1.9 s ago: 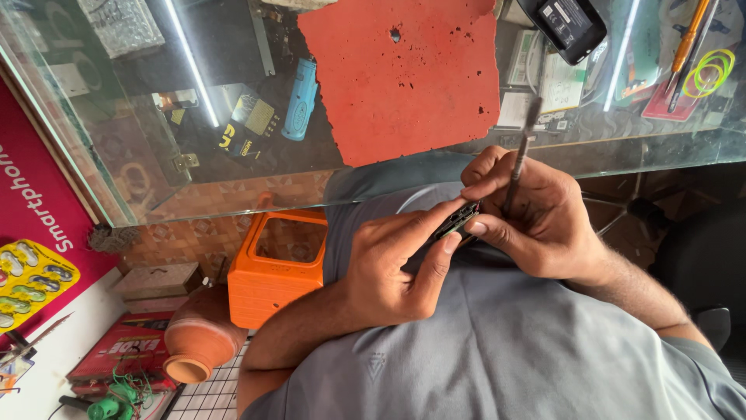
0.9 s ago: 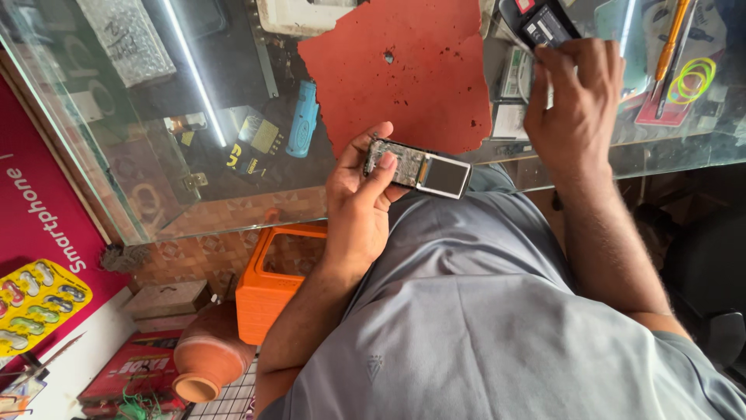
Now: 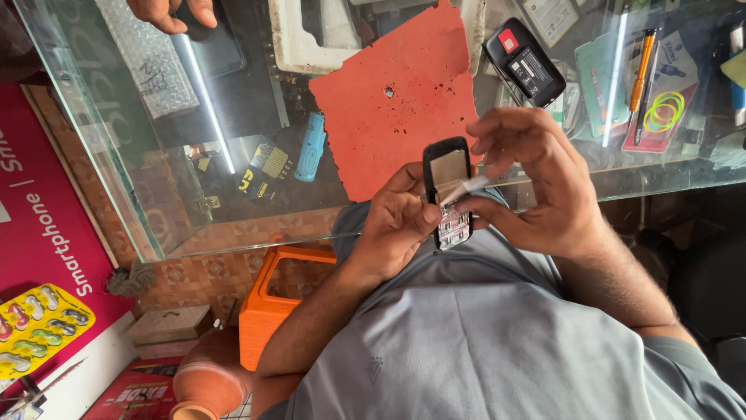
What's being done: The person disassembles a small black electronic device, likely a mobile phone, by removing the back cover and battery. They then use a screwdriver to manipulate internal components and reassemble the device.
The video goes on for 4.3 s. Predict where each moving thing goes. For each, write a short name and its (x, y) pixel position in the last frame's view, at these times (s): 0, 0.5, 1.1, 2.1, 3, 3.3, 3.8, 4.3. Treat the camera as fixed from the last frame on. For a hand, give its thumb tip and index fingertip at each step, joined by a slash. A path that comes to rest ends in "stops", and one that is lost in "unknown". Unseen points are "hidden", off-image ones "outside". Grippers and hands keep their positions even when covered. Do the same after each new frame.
opened black mobile phone body: (449, 194) (442, 193) (455, 214) (433, 218) (432, 201) (451, 215) (476, 217) (481, 213)
left hand: (430, 210)/(444, 175) (445, 233)/(426, 175) (442, 232)/(452, 193) (410, 214)/(418, 226) (406, 185)/(421, 189) (456, 247)/(437, 224) (500, 256)/(452, 219) (511, 242)/(465, 198)
right hand: (457, 202)/(491, 166) (457, 260)/(479, 196) (479, 211)/(478, 197) (456, 235)/(472, 208) (449, 221)/(473, 206) (466, 209)/(496, 208) (506, 241)/(522, 188) (520, 227)/(525, 173)

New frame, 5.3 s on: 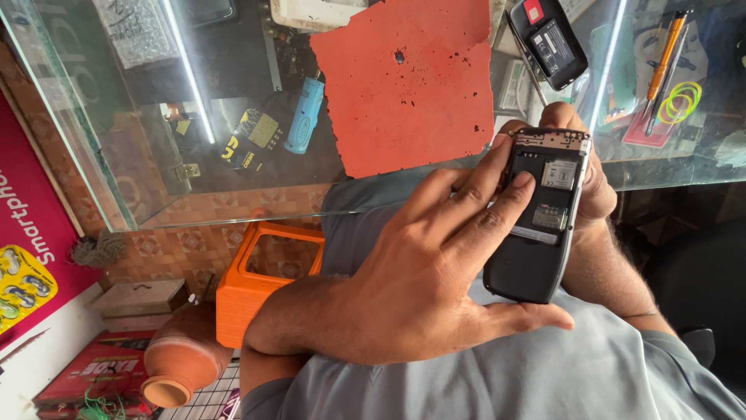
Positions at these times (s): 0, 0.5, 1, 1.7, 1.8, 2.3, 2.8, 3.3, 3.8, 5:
opened black mobile phone body: (537, 216) (542, 206) (536, 206) (536, 224) (537, 234) (528, 244) (470, 246) (488, 254) (479, 254) (480, 247)
left hand: (559, 333)/(522, 178) (565, 323)/(514, 201) (559, 313)/(507, 206) (570, 337)/(490, 246) (585, 353)/(494, 257) (538, 365)/(498, 249) (448, 255)/(463, 227) (463, 272)/(472, 247) (479, 283)/(478, 239) (467, 267)/(463, 240)
right hand: (588, 174)/(550, 141) (591, 165)/(558, 138) (582, 147)/(548, 131) (545, 157)/(528, 139) (548, 173)/(527, 150) (558, 199)/(557, 167) (479, 241)/(508, 221) (482, 267)/(510, 244) (486, 251)/(516, 254) (489, 261)/(500, 236)

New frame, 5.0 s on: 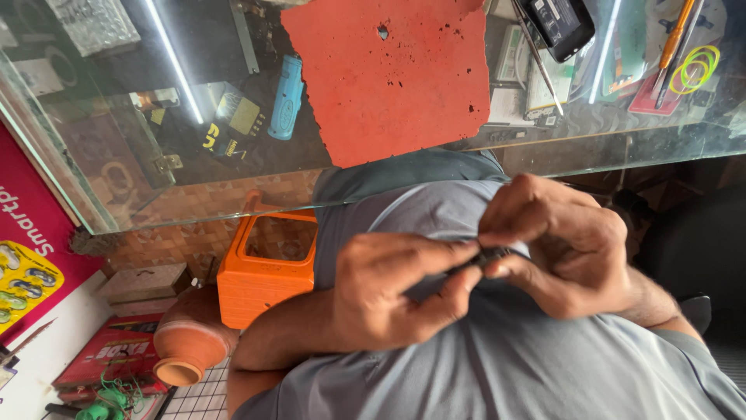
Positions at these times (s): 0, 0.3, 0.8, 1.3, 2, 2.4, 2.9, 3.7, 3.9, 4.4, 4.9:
opened black mobile phone body: (480, 259) (453, 185) (458, 172) (447, 166) (446, 165) (420, 163) (412, 166) (413, 171) (412, 170) (405, 169) (417, 171)
long thin metal tool: (537, 57) (537, 57) (537, 57) (537, 57) (537, 57) (551, 92) (549, 147) (577, 251) (569, 257) (510, 196) (541, 285)
left hand: (467, 279)/(462, 252) (402, 181)/(401, 144) (410, 165)/(456, 166) (406, 166)/(445, 143) (450, 172)/(446, 133) (432, 161)/(435, 128) (448, 173)/(427, 141) (451, 178)/(424, 149) (447, 180)/(423, 148) (445, 179)/(422, 154) (453, 174)/(422, 143)
right hand: (491, 275)/(503, 246) (452, 238)/(485, 171) (473, 202)/(490, 139) (468, 227)/(471, 211) (456, 166)/(471, 148) (548, 102)/(562, 98) (567, 130)/(549, 136) (491, 193)/(516, 191) (482, 196)/(508, 197) (494, 179)/(506, 177) (479, 204)/(501, 217)

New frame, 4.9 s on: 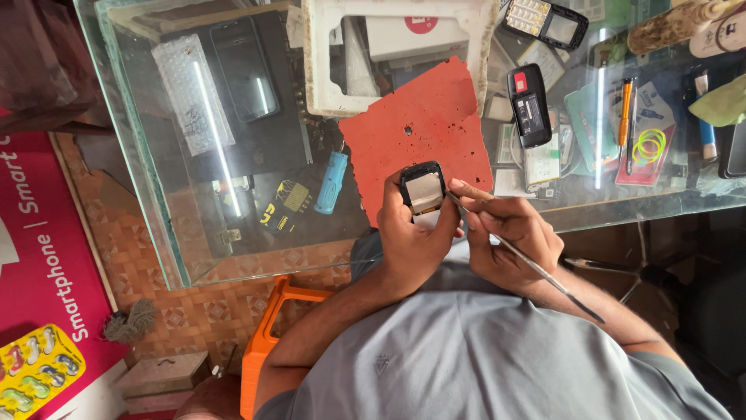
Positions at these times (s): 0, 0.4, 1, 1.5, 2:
long thin metal tool: (525, 258) (503, 211) (545, 243) (532, 266) (509, 254)
left hand: (453, 196)/(427, 174) (450, 204)/(431, 186) stops
right hand: (472, 209)/(490, 218) (482, 199)/(496, 204) (490, 217)/(505, 214) (474, 218)/(498, 231) (479, 211)/(489, 220)

